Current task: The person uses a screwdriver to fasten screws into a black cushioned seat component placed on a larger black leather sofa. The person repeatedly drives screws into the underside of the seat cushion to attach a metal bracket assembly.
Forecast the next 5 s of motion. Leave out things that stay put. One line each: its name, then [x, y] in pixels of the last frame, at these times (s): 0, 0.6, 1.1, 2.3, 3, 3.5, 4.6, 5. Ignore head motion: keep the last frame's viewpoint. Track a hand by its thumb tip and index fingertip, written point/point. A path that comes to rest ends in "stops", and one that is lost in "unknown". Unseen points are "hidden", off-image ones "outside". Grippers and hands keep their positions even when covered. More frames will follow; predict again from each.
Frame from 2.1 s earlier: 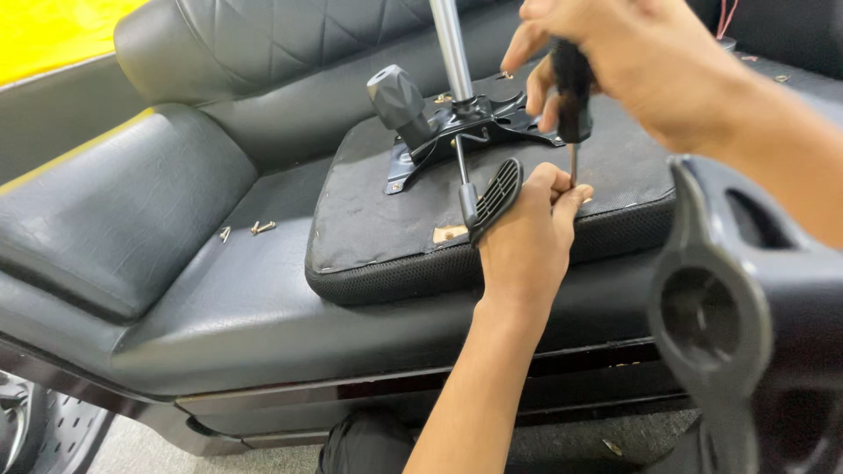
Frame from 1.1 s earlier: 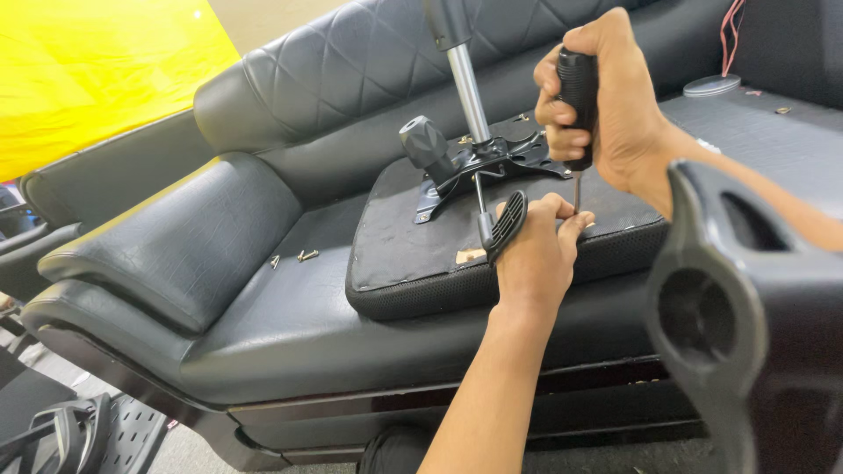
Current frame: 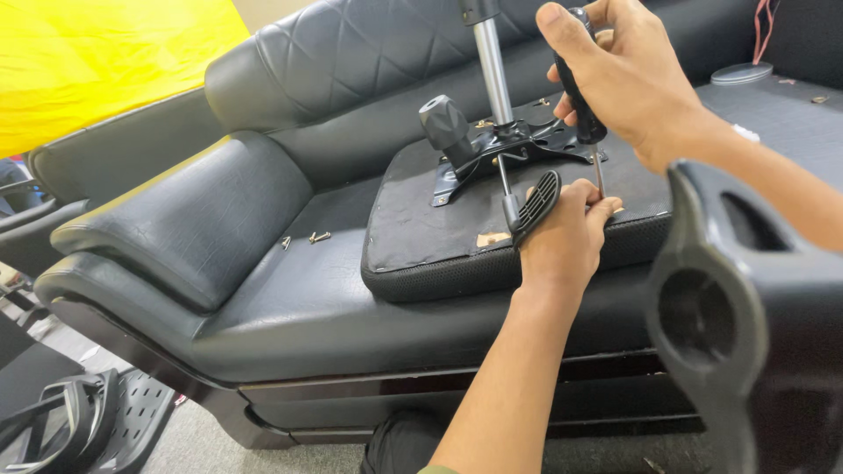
black-handled screwdriver: [585, 108] [606, 106] [617, 101] [586, 106] [596, 111] [597, 109] [598, 109] [616, 101]
left hand: [619, 200]/[596, 202] [613, 202]/[595, 207] [612, 203]/[594, 209] [608, 191]/[606, 184] [611, 194]/[606, 190] [612, 193]/[603, 193] [615, 194]/[593, 200] [619, 195]/[598, 204]
right hand: [551, 16]/[570, 43] [610, 1]/[608, 26] [600, 5]/[601, 48] outside/[560, 37] [556, 10]/[578, 54] [571, 17]/[573, 37] [559, 20]/[577, 19] outside/[603, 42]

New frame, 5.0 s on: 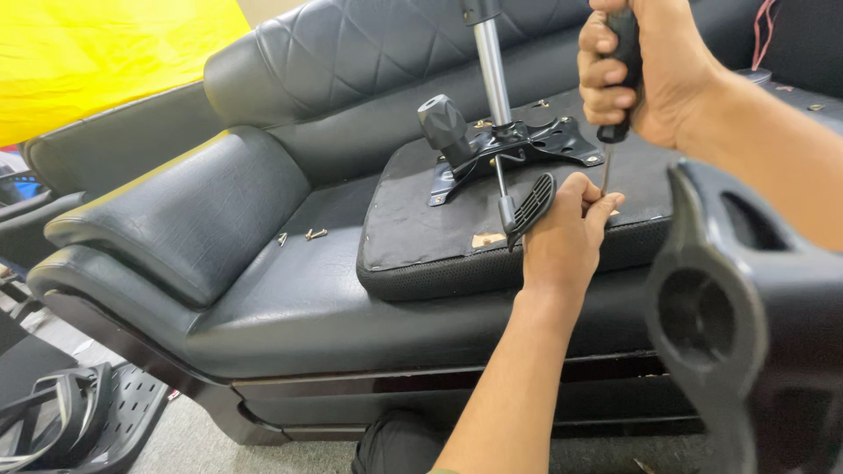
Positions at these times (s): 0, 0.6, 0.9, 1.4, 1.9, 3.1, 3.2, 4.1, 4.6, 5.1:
black-handled screwdriver: [619, 100] [613, 99] [593, 102] [595, 103] [615, 104] [609, 101] [593, 100] [591, 106] [594, 83] [602, 100]
right hand: outside/[607, 41] outside/[606, 49] outside/[582, 38] [583, 3]/[581, 45] outside/[601, 62] outside/[588, 52] outside/[578, 41] outside/[582, 45] [611, 13]/[599, 68] [596, 13]/[580, 65]

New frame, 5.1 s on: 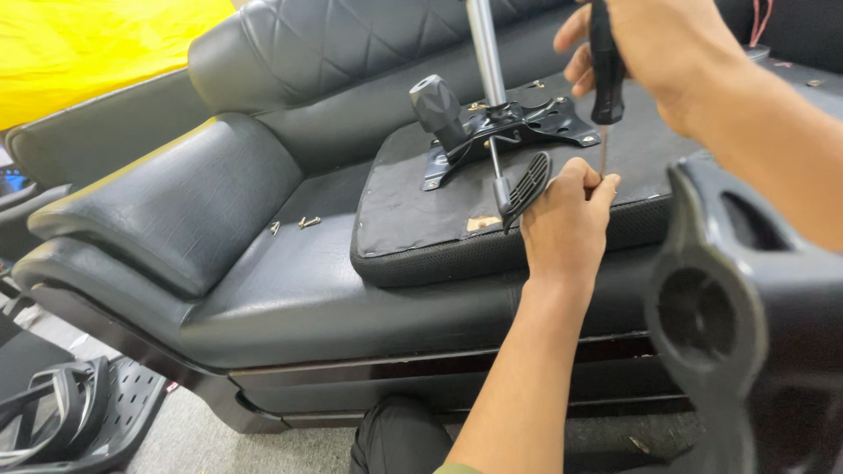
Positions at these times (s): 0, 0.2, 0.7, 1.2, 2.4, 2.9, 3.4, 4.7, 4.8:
black-handled screwdriver: [607, 82] [598, 107] [602, 88] [615, 78] [634, 81] [611, 89] [605, 115] [621, 83] [606, 80]
right hand: outside/[585, 45] outside/[577, 19] outside/[590, 10] outside/[598, 0] outside/[637, 2] outside/[598, 45] outside/[603, 21] outside/[609, 32] outside/[598, 33]

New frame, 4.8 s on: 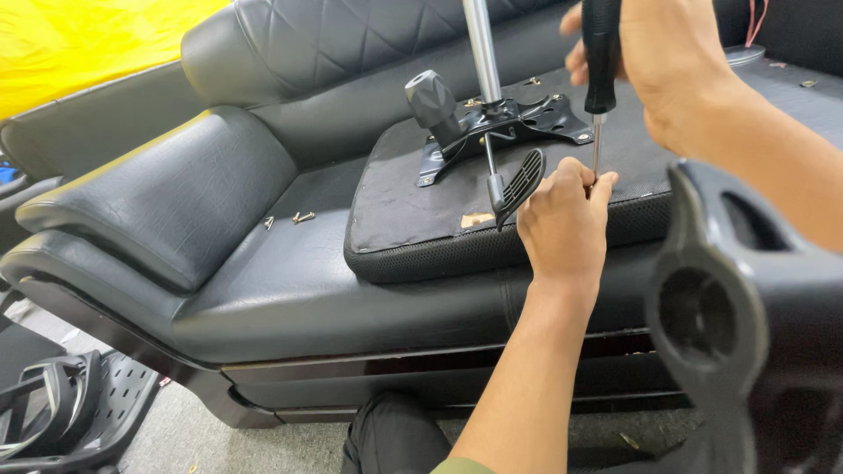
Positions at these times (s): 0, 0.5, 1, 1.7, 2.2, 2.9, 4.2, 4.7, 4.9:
black-handled screwdriver: [601, 76] [634, 81] [618, 94] [623, 88] [616, 87] [616, 88] [637, 81] [631, 89] [609, 86]
right hand: outside/[592, 28] outside/[638, 8] outside/[608, 48] outside/[612, 18] outside/[599, 16] outside/[607, 35] outside/[649, 16] outside/[616, 17] outside/[596, 32]

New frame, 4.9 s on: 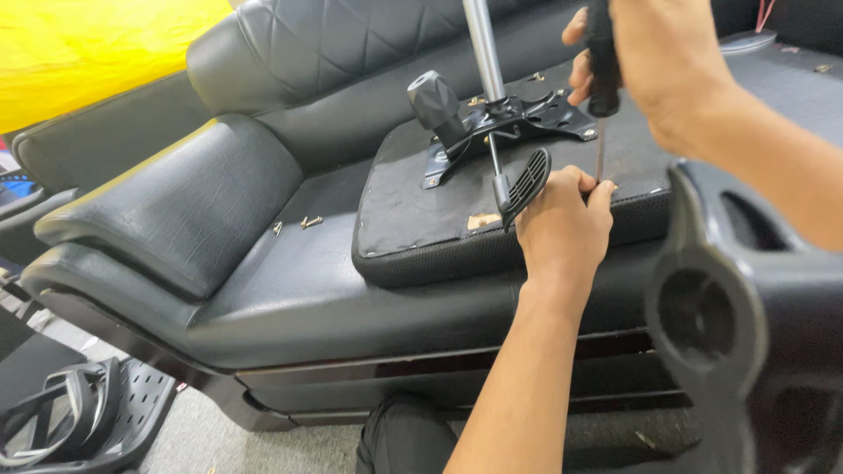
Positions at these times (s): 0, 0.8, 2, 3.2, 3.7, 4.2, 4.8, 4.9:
black-handled screwdriver: [605, 79] [595, 84] [592, 93] [585, 95] [566, 97] [576, 90] [615, 85] [617, 81]
right hand: outside/[589, 25] outside/[588, 39] [586, 8]/[576, 55] [574, 18]/[566, 57] [556, 12]/[554, 83] [568, 11]/[554, 40] outside/[606, 26] outside/[606, 26]

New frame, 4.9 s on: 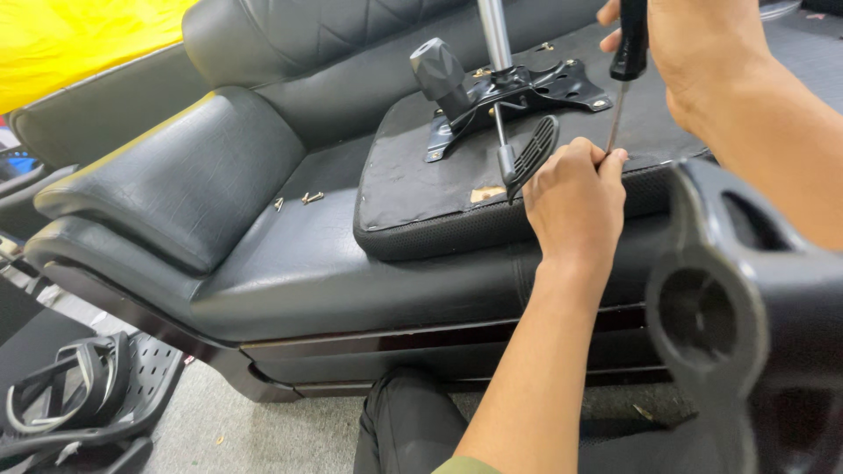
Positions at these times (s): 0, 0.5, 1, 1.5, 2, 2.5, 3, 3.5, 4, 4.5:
black-handled screwdriver: [631, 53] [636, 63] [630, 63] [594, 68] [626, 59] [605, 56] [588, 60] [598, 48] [614, 54] [596, 56]
right hand: outside outside/[642, 1] outside outside/[587, 21] outside/[612, 8] outside outside/[577, 24] outside/[593, 21] outside/[605, 16] outside/[590, 43]

